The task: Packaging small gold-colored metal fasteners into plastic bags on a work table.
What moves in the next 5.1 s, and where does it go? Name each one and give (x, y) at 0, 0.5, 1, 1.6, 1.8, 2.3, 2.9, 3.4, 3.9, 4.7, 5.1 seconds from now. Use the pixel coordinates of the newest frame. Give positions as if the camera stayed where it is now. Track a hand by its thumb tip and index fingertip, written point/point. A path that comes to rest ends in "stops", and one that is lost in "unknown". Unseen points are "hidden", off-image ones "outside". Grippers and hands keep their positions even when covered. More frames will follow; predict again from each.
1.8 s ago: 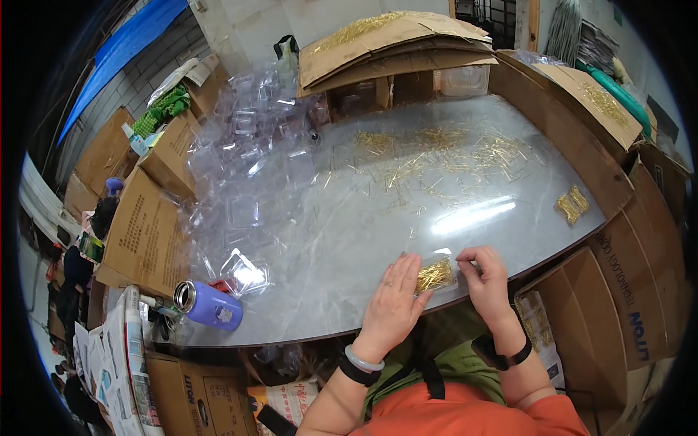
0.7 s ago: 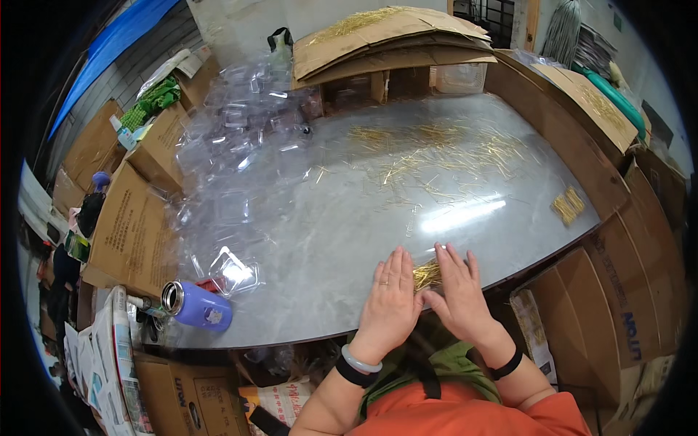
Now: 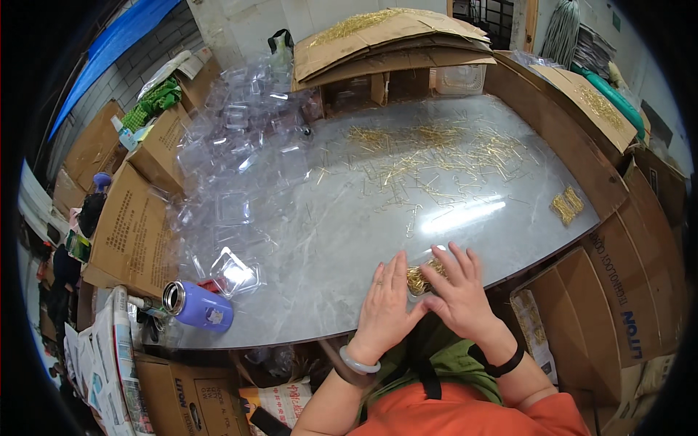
clear plastic pack of gold pins: (424, 277) (428, 262) (427, 257) (422, 264) (424, 262) (423, 270) (422, 270) (426, 266) (416, 277) stops
left hand: (428, 300)/(400, 252) (410, 307)/(382, 247) (400, 293)/(379, 245) (414, 285)/(399, 252) (419, 285)/(406, 252) (417, 290)/(408, 265) (418, 288)/(398, 255) (415, 285)/(396, 257) (429, 298)/(400, 266) (420, 297)/(401, 261) (418, 298)/(403, 265)
right hand: (426, 296)/(428, 262) (419, 278)/(428, 238) (426, 273)/(429, 236) (427, 287)/(437, 247) (434, 267)/(438, 237) (407, 244)/(421, 242) (406, 245)/(405, 239) (433, 242)/(429, 236) (440, 272)/(440, 268) (422, 261)/(423, 255) (437, 273)/(432, 255)

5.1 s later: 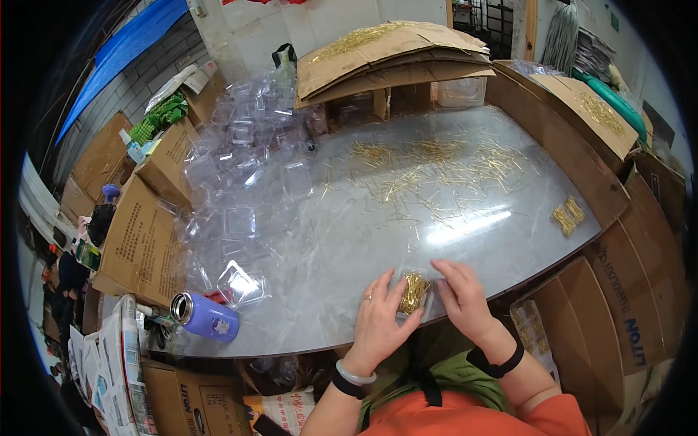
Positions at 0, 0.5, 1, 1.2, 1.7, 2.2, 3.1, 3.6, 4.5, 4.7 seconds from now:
left hand: (417, 311)/(402, 279) (417, 310)/(396, 281) (416, 310)/(399, 286) (417, 310)/(400, 284) (416, 309)/(399, 284) (406, 304)/(396, 280) (405, 298)/(396, 270) (411, 301)/(402, 271) (420, 303)/(407, 268) (421, 303)/(409, 270)
right hand: (435, 287)/(430, 270) (423, 292)/(420, 280) (426, 288)/(424, 279) (429, 281)/(428, 271) (422, 276)/(418, 269) (422, 303)/(417, 270) (409, 308)/(418, 255) (411, 310)/(418, 265) (423, 301)/(419, 256) (423, 288)/(420, 257)

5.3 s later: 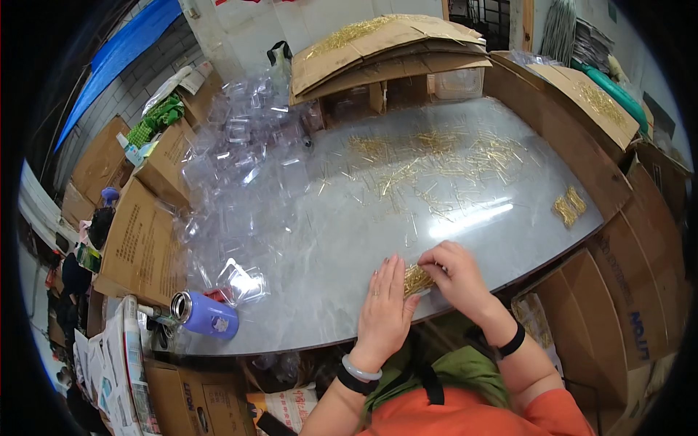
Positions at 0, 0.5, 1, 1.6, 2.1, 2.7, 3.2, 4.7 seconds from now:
right hand: (426, 267)/(425, 263) (431, 274)/(427, 268) (429, 277)/(427, 268) (436, 276)/(430, 267) (430, 301)/(425, 292) (440, 286)/(436, 277) (434, 278)/(431, 270) (435, 273)/(435, 267)

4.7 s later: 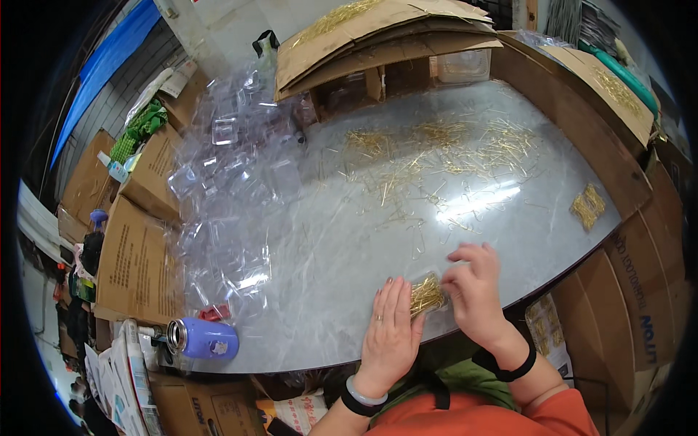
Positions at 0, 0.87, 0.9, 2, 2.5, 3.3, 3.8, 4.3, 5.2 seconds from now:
clear plastic pack of gold pins: (424, 295) (425, 297) (425, 296) (423, 300) (416, 300) (418, 303) (414, 306) (404, 314) (423, 302)
left hand: (420, 315)/(405, 281) (420, 315)/(404, 280) (420, 316)/(404, 280) (420, 315)/(406, 281) (417, 313)/(395, 279) (416, 312)/(404, 279) (415, 314)/(392, 276) (409, 326)/(378, 275) (396, 318)/(371, 276)
right hand: (445, 286)/(445, 281) (443, 285)/(445, 279) (443, 286)/(445, 279) (442, 288)/(440, 284) (441, 285)/(440, 281) (427, 310)/(428, 274) (422, 317)/(423, 272) (400, 311)/(412, 276) (417, 302)/(436, 262)

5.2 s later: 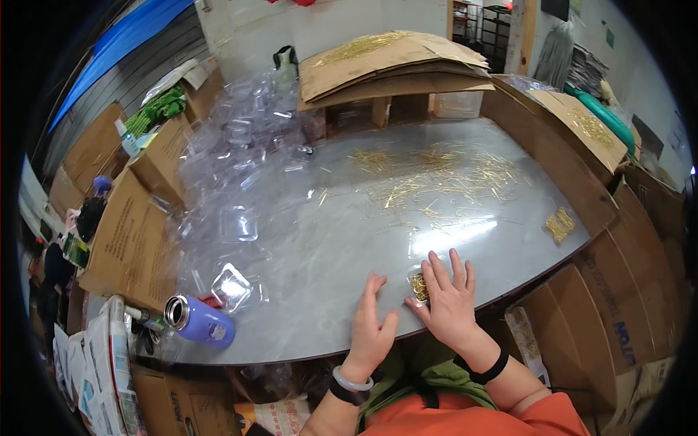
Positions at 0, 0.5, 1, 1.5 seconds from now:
clear plastic pack of gold pins: (424, 286) (540, 242) (549, 235) (553, 241)
right hand: (410, 300)/(428, 263) (518, 242)/(547, 232) (526, 231)/(538, 218) (391, 225)/(389, 197)

